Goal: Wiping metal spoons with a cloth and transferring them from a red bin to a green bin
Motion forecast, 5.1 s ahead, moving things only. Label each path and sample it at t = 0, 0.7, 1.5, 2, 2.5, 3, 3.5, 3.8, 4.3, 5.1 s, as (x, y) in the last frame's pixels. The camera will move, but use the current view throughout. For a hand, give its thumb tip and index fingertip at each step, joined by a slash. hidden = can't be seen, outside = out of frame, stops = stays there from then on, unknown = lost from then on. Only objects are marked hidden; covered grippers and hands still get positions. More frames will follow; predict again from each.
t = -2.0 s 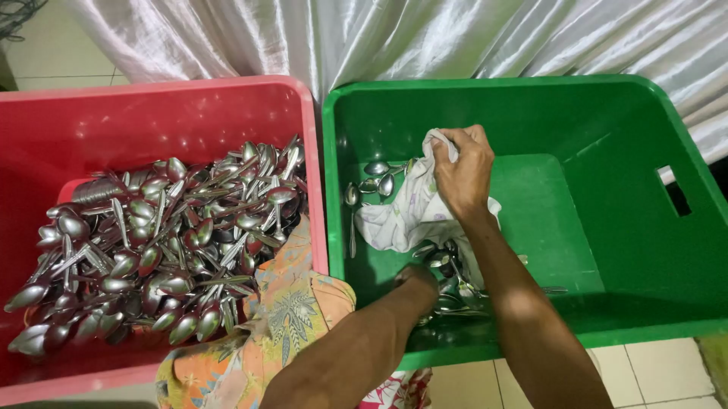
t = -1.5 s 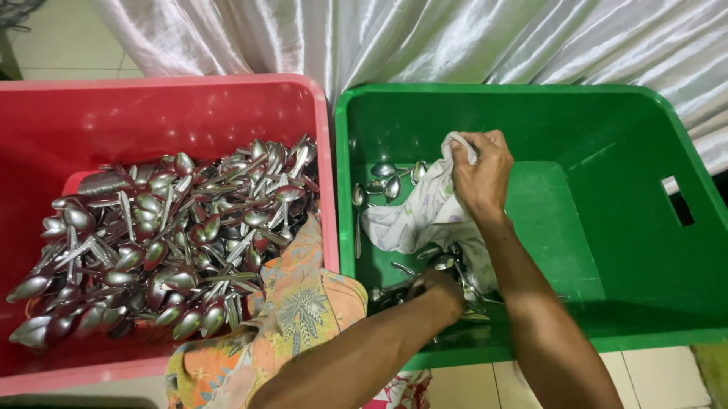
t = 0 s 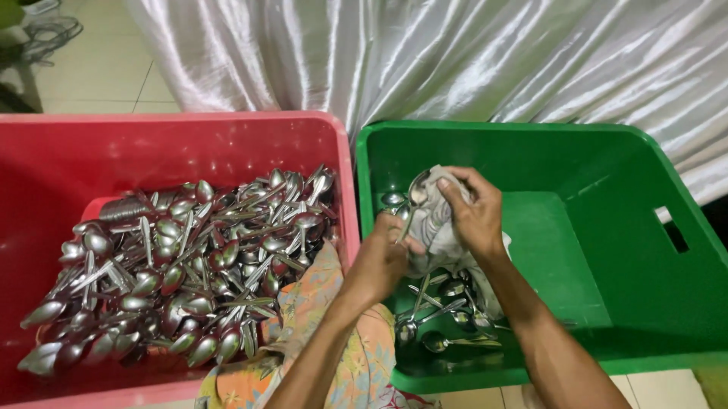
white floral cloth: (444, 231) (423, 229) (431, 229) (444, 232) (441, 229) (430, 257) (453, 251) (457, 251) (441, 242) (463, 224)
metal spoon: (412, 210) (396, 211) (410, 213) (398, 212) (410, 210) (335, 200) (399, 210) (415, 232) (414, 196) (405, 193)
left hand: (401, 243)/(403, 229) (390, 231)/(402, 238) (392, 227)/(405, 229) (396, 226)/(402, 231) (389, 225)/(398, 228) (353, 209)/(350, 204) (374, 216)/(376, 223) (395, 256)/(399, 259) (404, 235)/(406, 250) (389, 228)/(404, 226)
right hand: (441, 184)/(440, 172) (416, 196)/(412, 187) (439, 180)/(440, 170) (411, 204)/(408, 196) (444, 179)/(442, 173) (412, 226)/(394, 201) (448, 207)/(441, 204) (456, 212)/(451, 199) (417, 217)/(416, 207) (495, 165)/(502, 150)

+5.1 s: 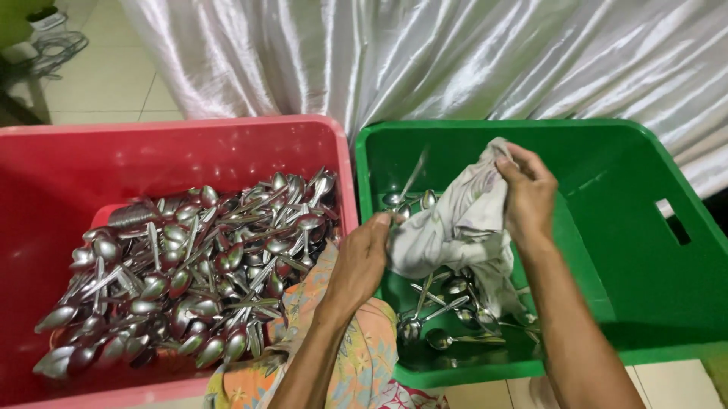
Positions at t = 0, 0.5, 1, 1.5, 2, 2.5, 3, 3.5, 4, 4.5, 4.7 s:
white floral cloth: (464, 222) (422, 224) (436, 230) (450, 230) (443, 234) (445, 230) (460, 224) (478, 219) (449, 226) (435, 227) (420, 224)
metal spoon: (405, 191) (405, 206) (414, 201) (410, 189) hidden hidden hidden hidden hidden hidden hidden
left hand: (390, 225)/(406, 223) (396, 231)/(404, 233) (398, 235)/(406, 237) (391, 227)/(404, 230) (343, 202)/(330, 204) (461, 303)/(455, 303) (458, 303)/(450, 307) (442, 259)/(450, 247) (402, 235)/(405, 204) (394, 243)/(415, 235) (391, 231)/(408, 227)
right hand: (494, 163)/(501, 148) (427, 198)/(421, 189) (420, 205)/(412, 197) (476, 173)/(476, 163) (467, 176)/(466, 167) (470, 174)/(471, 167) (474, 170)/(475, 162) (513, 158)/(515, 148) (458, 176)/(456, 166) (440, 183)/(438, 174) (427, 194)/(427, 183)

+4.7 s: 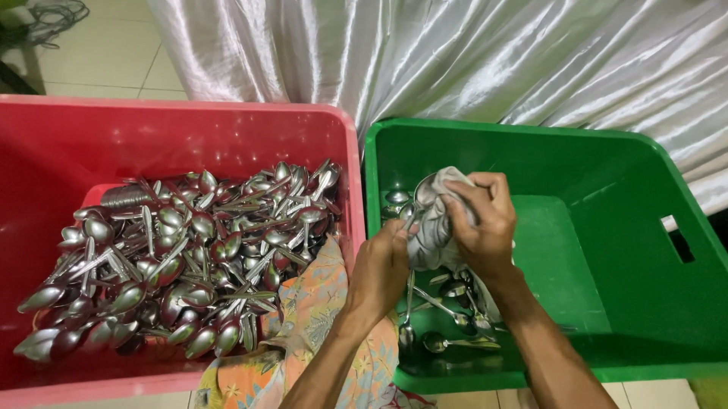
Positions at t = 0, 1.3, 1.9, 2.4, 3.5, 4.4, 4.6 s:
white floral cloth: (437, 227) (454, 231) (445, 235) (441, 264) (477, 244) (453, 230) (442, 229)
metal spoon: (413, 211) (422, 220) (423, 224) (344, 199) (422, 206) (424, 200) (421, 213)
left hand: (405, 232)/(422, 229) (410, 235)/(421, 231) (412, 237)/(420, 237) (369, 211)/(372, 207) (405, 228)/(416, 239) (413, 241)/(409, 221) (408, 239)/(408, 230)
right hand: (446, 196)/(447, 185) (467, 178)/(464, 169) (450, 191)/(446, 183) (424, 241)/(404, 208) (425, 216)/(420, 206) (481, 177)/(480, 168) (458, 187)/(458, 177)

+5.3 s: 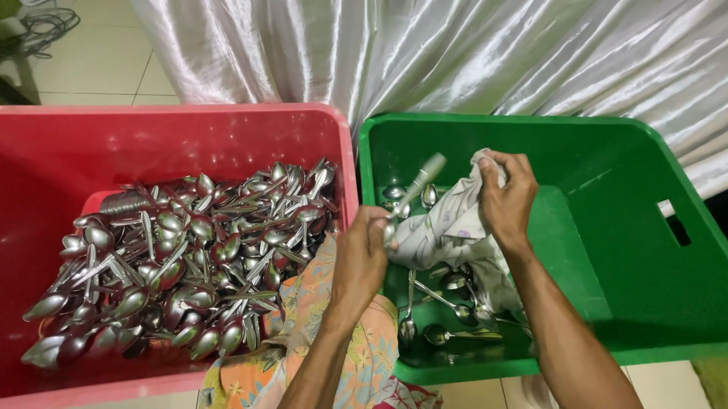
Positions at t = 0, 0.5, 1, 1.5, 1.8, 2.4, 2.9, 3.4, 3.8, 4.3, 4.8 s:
white floral cloth: (457, 225) (459, 225) (456, 222) (455, 222) (455, 225) (464, 230) (494, 215) (561, 215) (543, 239) (536, 223) (534, 223)
metal spoon: (409, 309) (409, 309) hidden hidden hidden hidden hidden (451, 166) (495, 141) (584, 88) (562, 114)
left hand: (378, 224)/(392, 218) (421, 234)/(419, 224) (437, 297)/(429, 296) (417, 302)/(407, 298) (406, 293)/(403, 294) (405, 302)/(396, 303) (432, 265)/(419, 269) (451, 190)/(454, 198) (472, 211)/(471, 205) (524, 109)/(527, 125) (505, 123)/(504, 135)
right hand: (481, 164)/(483, 157) (478, 166)/(478, 159) (479, 170)/(480, 155) (472, 172)/(475, 158) (467, 171)/(468, 172) (471, 192)/(472, 191) (520, 155)/(522, 165) (574, 168)/(597, 181) (551, 184)/(539, 194) (631, 183)/(596, 168) (606, 165)/(574, 154)

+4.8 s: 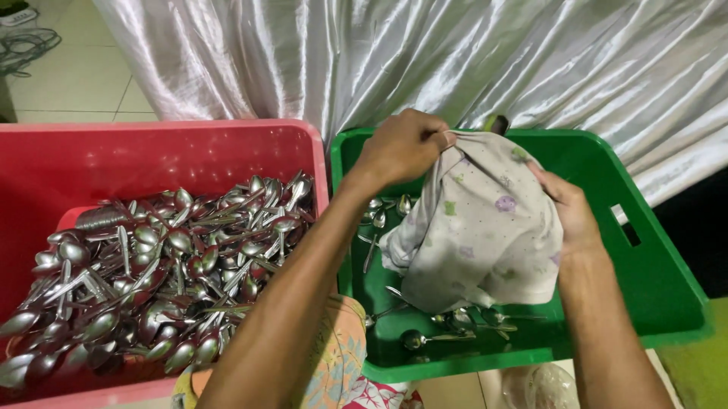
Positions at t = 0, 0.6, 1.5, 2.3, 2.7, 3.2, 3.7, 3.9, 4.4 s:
white floral cloth: (480, 225) (474, 234) (440, 240) (421, 237) (398, 246) (394, 253) (408, 246) (395, 251) (422, 244)
metal spoon: (480, 128) (439, 126) (386, 182) (401, 209) (356, 213) (340, 210) (382, 226) (373, 228) (397, 212)
left hand: (446, 138)/(448, 148) (444, 143)/(427, 154) (372, 201)/(395, 200) (374, 227)/(390, 229) (357, 218)/(358, 202) (349, 211)/(349, 205) (368, 228)/(373, 233) (372, 222)/(375, 233) (367, 223)/(374, 230)
right hand: (538, 173)/(513, 164) (542, 160)/(512, 155) (460, 173)/(469, 169) (429, 182)/(437, 179) (405, 194)/(411, 189) (390, 216)/(389, 200) (410, 209)/(415, 202) (394, 219)/(404, 212) (450, 185)/(462, 184)

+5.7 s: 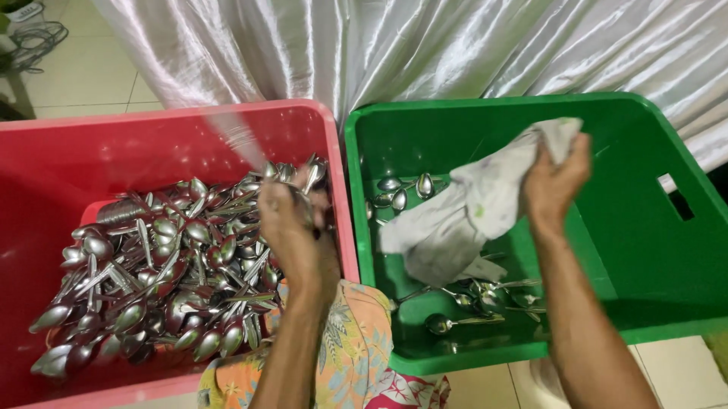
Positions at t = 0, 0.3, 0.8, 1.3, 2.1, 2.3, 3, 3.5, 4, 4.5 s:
white floral cloth: (472, 207) (509, 192) (493, 206) (499, 207) (475, 205) (416, 229) (410, 229) (438, 222) (425, 227) (426, 228)
metal spoon: (262, 165) (224, 201) (153, 271) stops
metal spoon: (408, 297) (408, 297) hidden hidden (386, 188) (386, 182) (392, 186) (399, 189) (409, 189) (410, 190)
left hand: (286, 190)/(295, 181) (376, 216)/(383, 207) (384, 286)/(377, 271) (410, 292)/(409, 281) (373, 212)/(383, 198) (374, 210)/(385, 201) (373, 218)/(385, 214) (373, 221)/(387, 221) stops
right hand: (538, 139)/(550, 134) (620, 131)/(635, 128) (574, 141)/(588, 139) (561, 138)/(579, 140) (520, 136)/(537, 135) (422, 169)/(433, 162) (405, 189)/(406, 182) (458, 156)/(471, 150) (436, 171)/(450, 166) (437, 172)/(452, 167)

